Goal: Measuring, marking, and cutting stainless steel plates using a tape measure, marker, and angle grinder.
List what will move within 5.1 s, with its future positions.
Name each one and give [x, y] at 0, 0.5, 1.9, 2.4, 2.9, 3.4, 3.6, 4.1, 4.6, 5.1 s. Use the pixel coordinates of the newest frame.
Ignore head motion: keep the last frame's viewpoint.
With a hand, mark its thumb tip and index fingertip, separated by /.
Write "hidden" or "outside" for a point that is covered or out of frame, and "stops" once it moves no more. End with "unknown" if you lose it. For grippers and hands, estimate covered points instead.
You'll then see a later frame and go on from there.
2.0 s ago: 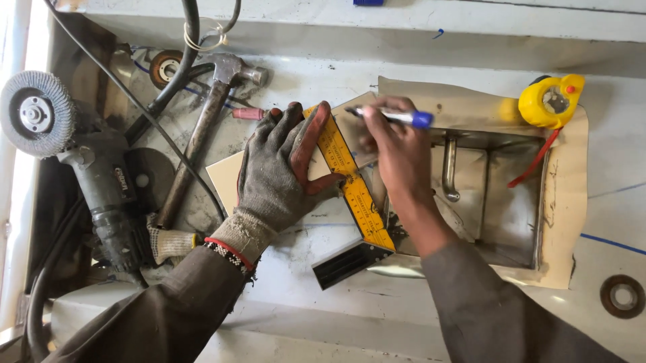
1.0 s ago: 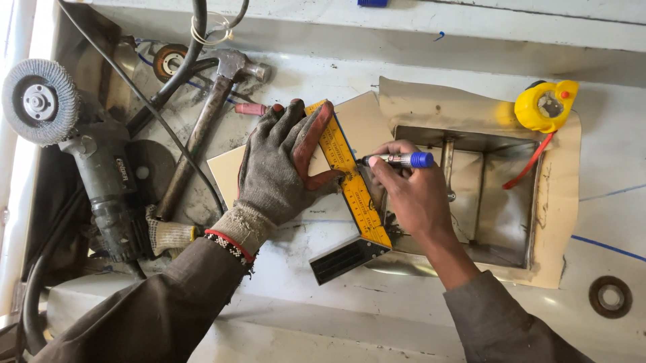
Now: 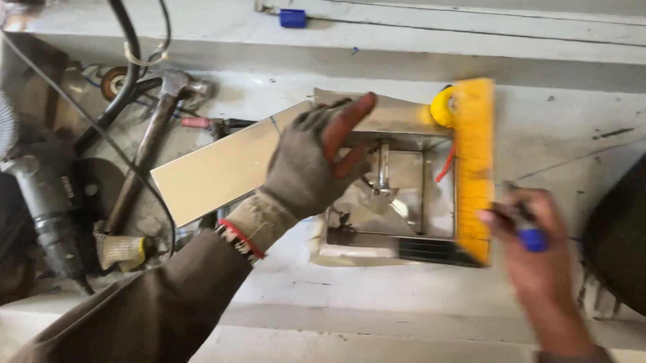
blue-capped marker: [525, 224] [617, 148] [347, 76] [328, 152] hidden hidden hidden hidden hidden [529, 132]
yellow try square: [473, 187] [507, 206] stops
left hand: [365, 151]/[372, 99] [545, 158]/[514, 146] [313, 75]/[338, 34] [360, 116]/[369, 110] [345, 111]/[357, 43] [327, 106]/[333, 60] [312, 105]/[319, 76] [307, 111]/[315, 90] [293, 129]/[298, 108] [302, 167]/[300, 102]
right hand: [479, 210]/[503, 200] [550, 186]/[561, 135] [375, 94]/[364, 59] [365, 134]/[358, 149] unknown

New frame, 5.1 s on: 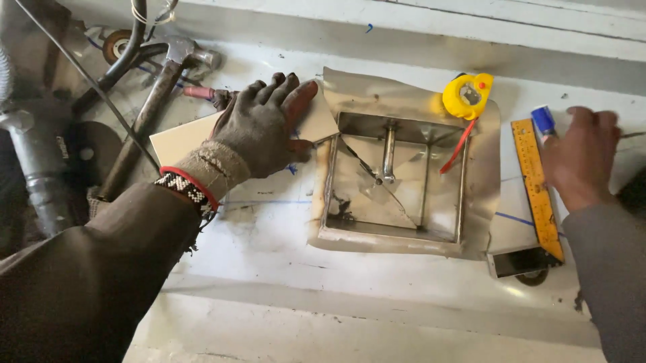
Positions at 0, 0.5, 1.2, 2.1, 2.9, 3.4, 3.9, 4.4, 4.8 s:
blue-capped marker: [546, 128] [524, 145] stops
rectangular steel plate: [245, 136] [240, 129] outside outside outside stops
angle grinder: [40, 166] [40, 166] [40, 166] outside hidden hidden hidden hidden hidden
flap disc: [4, 76] [4, 76] [4, 76] outside hidden hidden hidden hidden hidden
left hand: [311, 147]/[314, 80] [260, 173]/[236, 92] outside outside unknown
right hand: [553, 132]/[574, 113] [404, 160]/[398, 152] [109, 162]/[107, 159] outside unknown

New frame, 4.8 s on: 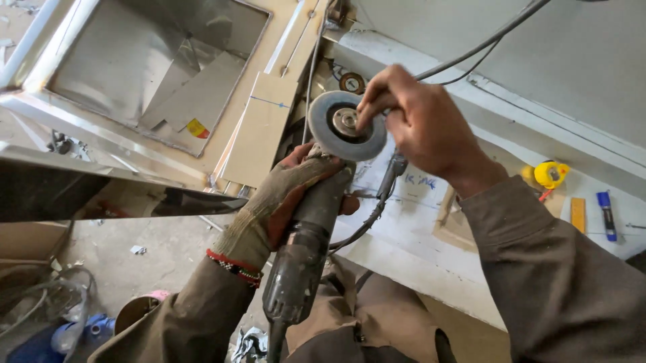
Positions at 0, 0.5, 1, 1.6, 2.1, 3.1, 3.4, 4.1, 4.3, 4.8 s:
angle grinder: [308, 232] [335, 208] [343, 221] [313, 210] [294, 221] [339, 222] [336, 232] [339, 246] [336, 246] [335, 242]
flap disc: [346, 125] [357, 111] [370, 137] [412, 113] stops
thin dark cutting disc: [316, 141] [316, 141] [316, 141] [316, 141] [304, 141] [363, 110] [352, 117] [353, 129] stops
metal grinder lock nut: [346, 122] [363, 106] hidden hidden hidden hidden hidden [355, 113] stops
left hand: [344, 158]/[346, 139] [359, 150]/[349, 138] [361, 151]/[339, 146] [339, 143]/[313, 135] [300, 154]/[290, 153] [366, 159]/[346, 118] [351, 171]/[337, 128] [346, 175]/[335, 129] stops
right hand: [393, 116]/[368, 94] [362, 121]/[353, 103] [371, 124]/[359, 108] [430, 137]/[417, 150] [322, 149]/[323, 127] [377, 96]/[366, 111] [403, 100]/[406, 96] [350, 114]/[358, 96] [354, 115]/[347, 101] [355, 123]/[351, 105]

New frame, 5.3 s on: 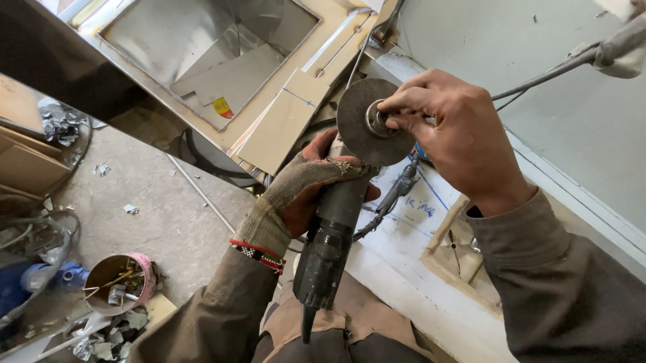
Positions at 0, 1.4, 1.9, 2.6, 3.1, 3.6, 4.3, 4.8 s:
rectangular steel plate: [284, 121] [284, 121] [284, 121] [284, 121] [284, 121] [283, 111] [283, 98] [284, 95]
angle grinder: [331, 224] [347, 221] [345, 226] [288, 132] [51, 23] outside [217, 6] outside
thin dark cutting disc: hidden [347, 129] [346, 140] hidden hidden outside outside outside
metal grinder lock nut: [382, 118] [383, 114] [373, 114] hidden hidden hidden outside outside
left hand: [359, 166]/[355, 127] [372, 167]/[360, 130] [361, 159]/[350, 127] [226, 284]/[246, 283] [52, 36]/outside [131, 50]/[137, 45] [267, 126]/[256, 105] [294, 82]/[306, 95]
right hand: [389, 120]/[381, 103] [361, 121]/[369, 82] [335, 120]/[349, 73] [262, 145]/[280, 107] [233, 63]/[228, 76] outside outside outside

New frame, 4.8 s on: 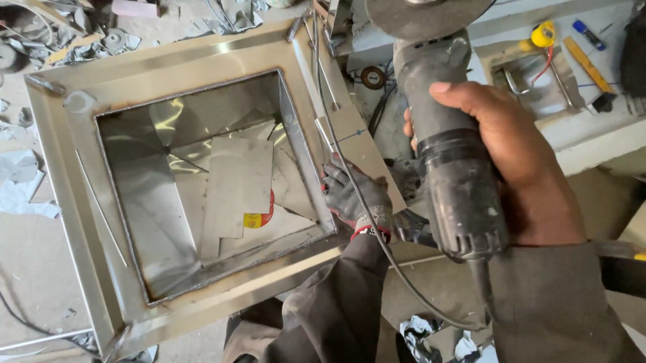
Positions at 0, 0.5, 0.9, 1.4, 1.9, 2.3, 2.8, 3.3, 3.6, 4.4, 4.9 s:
rectangular steel plate: [358, 156] [341, 148] [347, 125] [140, 207] [9, 235] outside outside [34, 216] [45, 218] [36, 219] [42, 207]
angle grinder: [449, 141] [433, 146] [463, 130] [374, 114] [104, 277] [111, 235] [120, 247] [162, 278] [151, 282] [156, 289] [166, 278]
thin dark cutting disc: [429, 12] [414, 29] [464, 2] outside [73, 167] [79, 152] [93, 159] [111, 213] [104, 230] [111, 238] [117, 227]
metal grinder lock nut: [407, 39] [435, 12] outside outside [67, 165] [74, 150] [88, 158] [107, 213] [101, 230] [108, 238] [114, 228]
left hand: [377, 139]/[365, 137] [385, 147]/[359, 110] [361, 122]/[334, 86] [178, 217]/[196, 157] [80, 241]/[74, 198] [126, 319]/[121, 252] [122, 320]/[85, 235] [90, 248]/[54, 190] [107, 246]/[80, 189] [95, 243]/[79, 190] [99, 235]/[74, 178]
right hand: [434, 89]/[416, 113] [424, 95]/[415, 101] [455, 80]/[447, 85] [366, 68]/[328, 79] [72, 260]/[116, 220] [55, 229]/[106, 200] [90, 223]/[132, 201] [116, 268]/[182, 218] [107, 282]/[172, 224] [110, 290]/[178, 236] [125, 278]/[183, 227]

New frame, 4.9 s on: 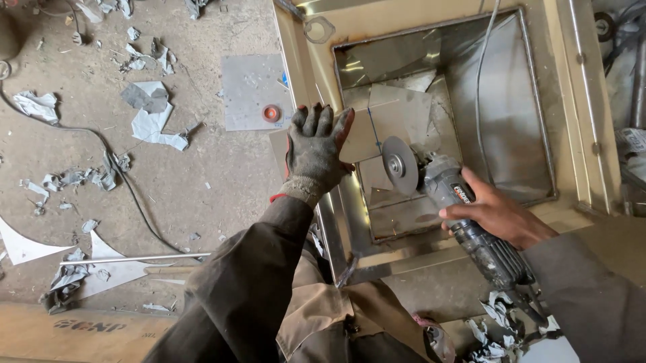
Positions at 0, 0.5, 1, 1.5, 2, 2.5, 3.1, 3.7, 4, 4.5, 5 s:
rectangular steel plate: [343, 136] [335, 120] [333, 119] [332, 119] [332, 119] [331, 119] [331, 120] [331, 121] [333, 123] [332, 118] [335, 122]
angle grinder: [472, 222] [463, 203] [460, 199] [455, 201] [456, 201] [455, 200] [453, 190] [451, 193] [452, 204] [446, 201] [452, 204]
thin dark cutting disc: [400, 165] [393, 151] [390, 149] [386, 150] [390, 151] [388, 148] [385, 139] [385, 142] [387, 150] stops
metal grinder lock nut: [396, 165] [390, 151] [387, 149] [383, 151] [386, 152] [385, 149] [381, 139] [381, 143] [383, 151] stops
left hand: [352, 172]/[350, 111] [348, 152]/[340, 89] [350, 153]/[338, 88] [351, 152]/[338, 87] [349, 152]/[338, 87] [352, 153]/[337, 87] [351, 155]/[337, 88] [352, 155]/[339, 88] [353, 156]/[338, 90] [352, 156]/[338, 88] [349, 152]/[340, 88]
right hand: [444, 216]/[466, 174] [430, 193]/[446, 138] [429, 190]/[442, 138] [424, 191]/[440, 140] [425, 192]/[443, 140] [425, 190]/[444, 143] [421, 179]/[436, 134] [421, 185]/[444, 138] [421, 190]/[439, 144] [417, 196]/[441, 152] [428, 200]/[444, 150]

